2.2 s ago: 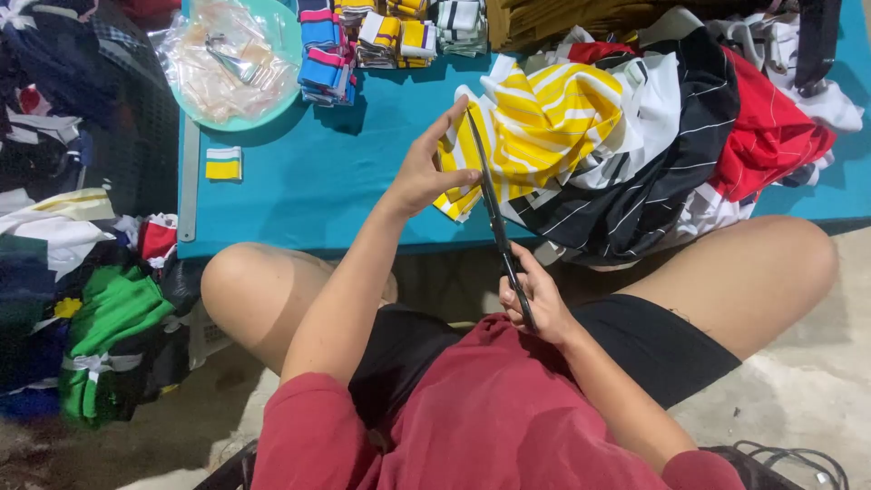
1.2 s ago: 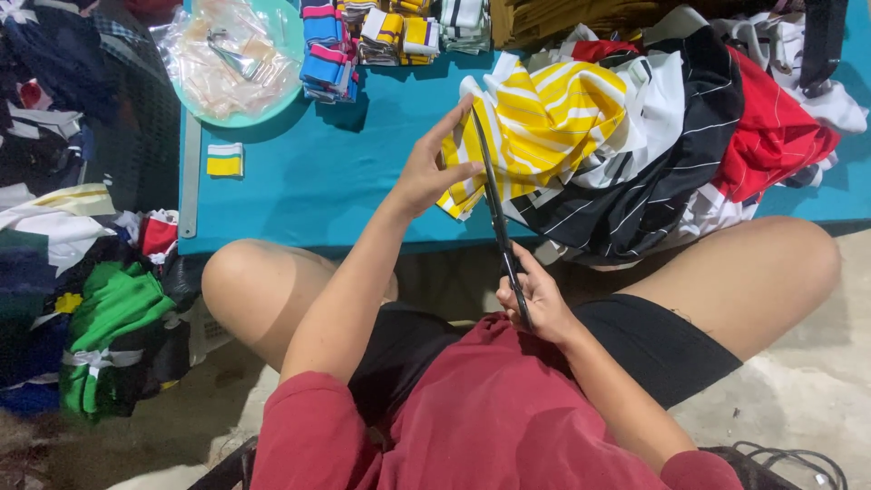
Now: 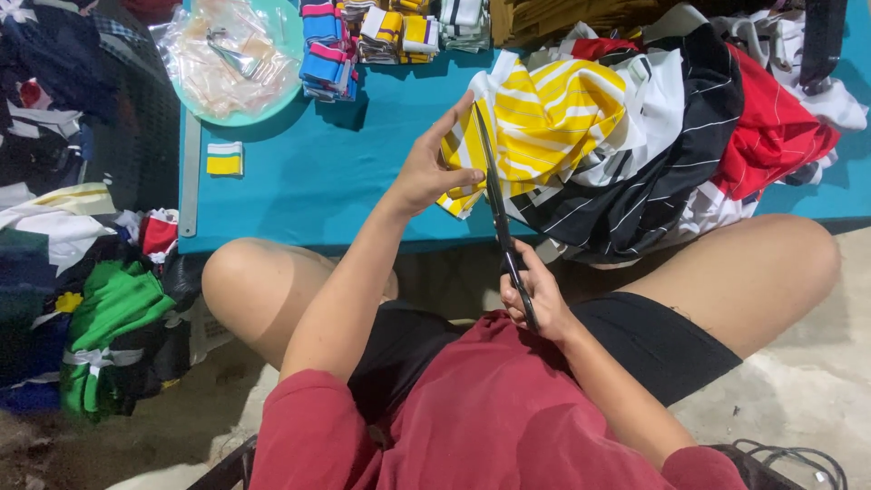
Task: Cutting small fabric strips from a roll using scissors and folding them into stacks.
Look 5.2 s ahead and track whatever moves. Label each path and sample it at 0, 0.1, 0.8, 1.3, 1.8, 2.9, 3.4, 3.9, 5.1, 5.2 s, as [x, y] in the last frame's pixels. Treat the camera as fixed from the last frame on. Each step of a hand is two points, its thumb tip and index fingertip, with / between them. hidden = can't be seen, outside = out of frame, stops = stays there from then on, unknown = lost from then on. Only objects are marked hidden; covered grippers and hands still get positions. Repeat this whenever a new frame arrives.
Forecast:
large black scissors: [499, 219] [500, 218] [498, 220] [499, 219] [542, 222] [648, 78] [530, 117] [567, 134] [524, 218] [514, 226]
left hand: [479, 179]/[464, 95] [478, 180]/[464, 96] [470, 164]/[461, 97] [479, 172]/[468, 97] [417, 141]/[446, 122] [475, 168]/[479, 137] [457, 155]/[471, 125] [454, 180]/[459, 153] [437, 133]/[450, 115] [442, 131]/[454, 110]
right hand: [502, 290]/[499, 243] [502, 292]/[499, 243] [498, 291]/[498, 245] [501, 290]/[499, 245] [569, 298]/[566, 236] [596, 136]/[652, 80] [517, 182]/[546, 126] [531, 206]/[561, 152] [533, 275]/[516, 232] [528, 299]/[512, 249]

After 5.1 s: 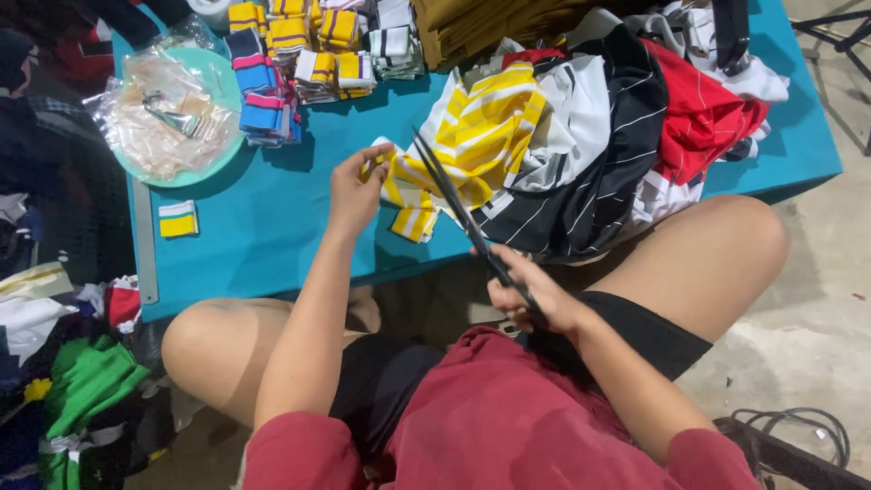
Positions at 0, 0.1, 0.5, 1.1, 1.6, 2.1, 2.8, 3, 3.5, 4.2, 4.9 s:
large black scissors: [476, 238] [468, 247] [467, 259] [468, 257] [461, 255] [462, 252] [464, 251] [465, 257] [526, 216] [488, 110] [556, 83]
yellow and white striped fabric: [474, 142] [470, 143] [471, 147] [472, 147] [468, 147] [473, 145] [473, 144] [476, 146] [471, 143] [464, 143] [513, 132]
left hand: [381, 167]/[391, 147] [385, 164]/[393, 143] [402, 175]/[394, 133] [411, 179]/[404, 140] [420, 189]/[403, 136] [431, 210]/[409, 136] [421, 177]/[392, 139] [419, 182]/[405, 156] [362, 165]/[359, 125] [389, 185]/[412, 178] [472, 130]/[501, 119]
right hand: [492, 295]/[473, 252] [491, 319]/[472, 269] [501, 319]/[473, 282] [489, 316]/[470, 276] [479, 319]/[462, 275] [474, 317]/[460, 269] [470, 318]/[461, 269] [474, 317]/[468, 270] [570, 281]/[563, 223] [499, 175]/[510, 111] [533, 157]/[562, 104]

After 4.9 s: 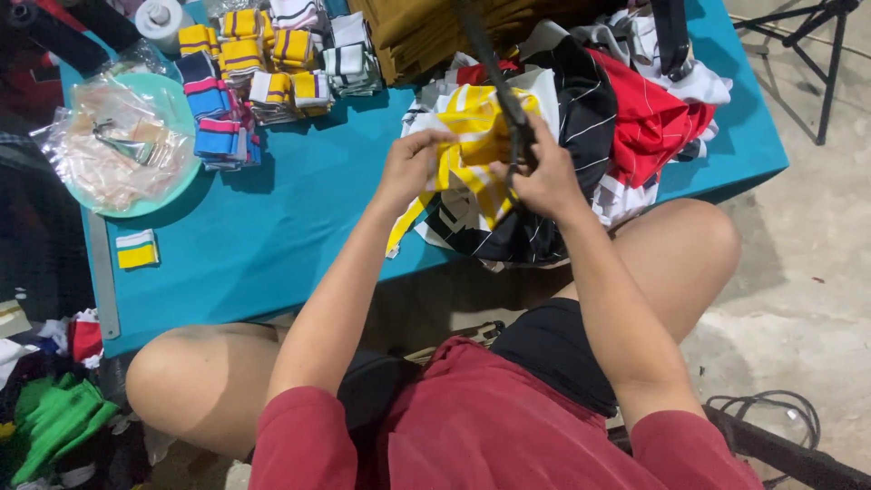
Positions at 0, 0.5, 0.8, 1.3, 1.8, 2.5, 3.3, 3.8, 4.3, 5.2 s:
large black scissors: [508, 98] [476, 106] [469, 114] [462, 184] [457, 275] [436, 272] [427, 260] [432, 257] [425, 259] [469, 151]
yellow and white striped fabric: [471, 147] [450, 152] [446, 154] [455, 149] [455, 154] [445, 161] [447, 157] [448, 157] [454, 153] [444, 168]
left hand: [430, 146]/[458, 134] [392, 175]/[412, 163] [385, 180]/[398, 166] [387, 189]/[404, 175] [381, 180]/[391, 155] [391, 202]/[376, 144] [400, 213]/[371, 136] [384, 181]/[344, 123] [377, 176]/[391, 178] [376, 199]/[392, 183]
right hand: [491, 171]/[515, 118] [464, 174]/[492, 119] [460, 183]/[482, 128] [478, 240]/[468, 200] [476, 340]/[458, 295] [448, 338]/[433, 290] [429, 327]/[421, 278] [437, 319]/[424, 275] [432, 323]/[422, 279] [495, 215]/[499, 157]

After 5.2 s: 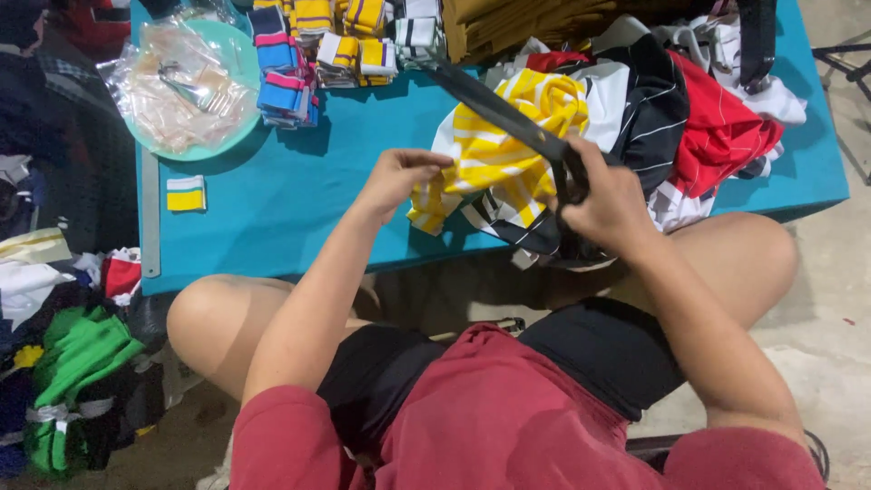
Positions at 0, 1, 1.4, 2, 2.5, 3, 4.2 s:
large black scissors: [535, 136] [554, 69] [505, 137] [494, 138] [512, 186] [513, 105] [536, 92]
yellow and white striped fabric: [506, 150] [497, 146] [489, 142] [498, 136] [496, 136] [482, 136] [472, 146]
left hand: [431, 173]/[451, 158] [429, 184]/[453, 197] [409, 158]/[429, 134] [417, 185]/[453, 165] [398, 140]/[414, 118] [406, 159]/[420, 127] [390, 135]/[372, 92]
right hand: [550, 204]/[566, 145] [551, 153]/[565, 80] [511, 195]/[527, 157] [508, 210]/[520, 155] [504, 254]/[509, 212] [499, 172]/[533, 119] [513, 158]/[552, 110]

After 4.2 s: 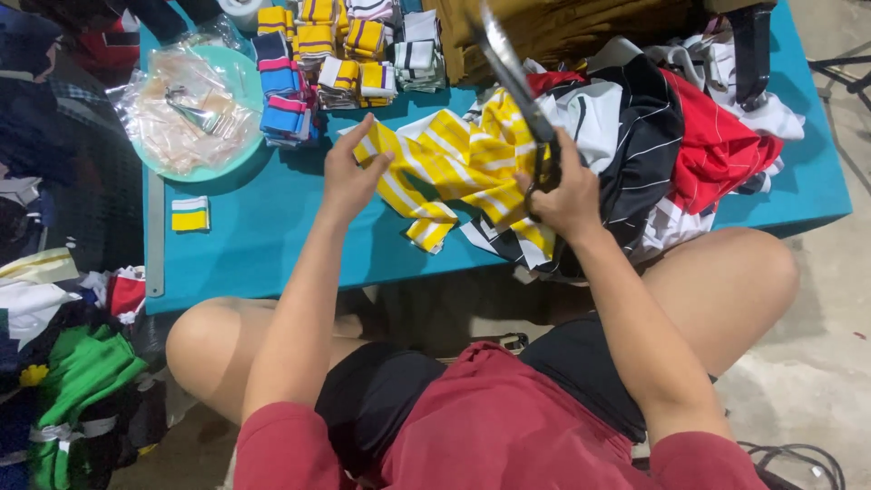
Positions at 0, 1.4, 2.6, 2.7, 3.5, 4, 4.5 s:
large black scissors: [532, 113] [484, 275] [502, 267] [501, 263] [476, 275] [465, 257] [462, 250]
yellow and white striped fabric: [470, 166] [488, 172] [494, 173] [493, 170] [481, 173] stops
left hand: [389, 156]/[370, 116] [421, 175]/[418, 124] [390, 213]/[415, 207] [399, 208]/[417, 194] [418, 178]/[413, 124] [431, 194]/[417, 119] [435, 192]/[420, 117]
right hand: [510, 177]/[548, 130] [510, 330]/[483, 293] [522, 327]/[503, 281] [524, 323]/[502, 276] [510, 340]/[474, 290] [480, 336]/[462, 271] [469, 327]/[460, 263]

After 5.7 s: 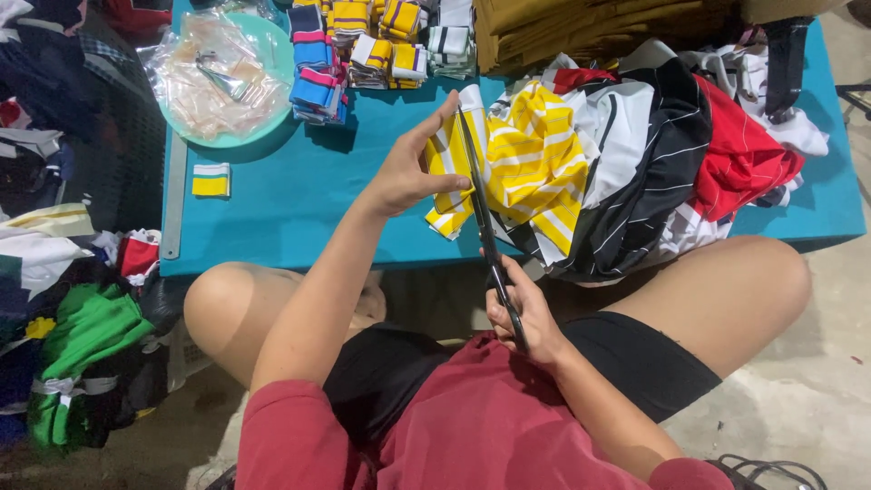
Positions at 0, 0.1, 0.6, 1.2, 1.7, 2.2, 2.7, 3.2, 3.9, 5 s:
left hand: [469, 180]/[458, 100] [470, 181]/[459, 100] [470, 178]/[458, 96] [449, 129]/[466, 148] [453, 145]/[462, 155] [459, 159]/[472, 164] [451, 162]/[463, 170] [456, 165]/[467, 171] stops

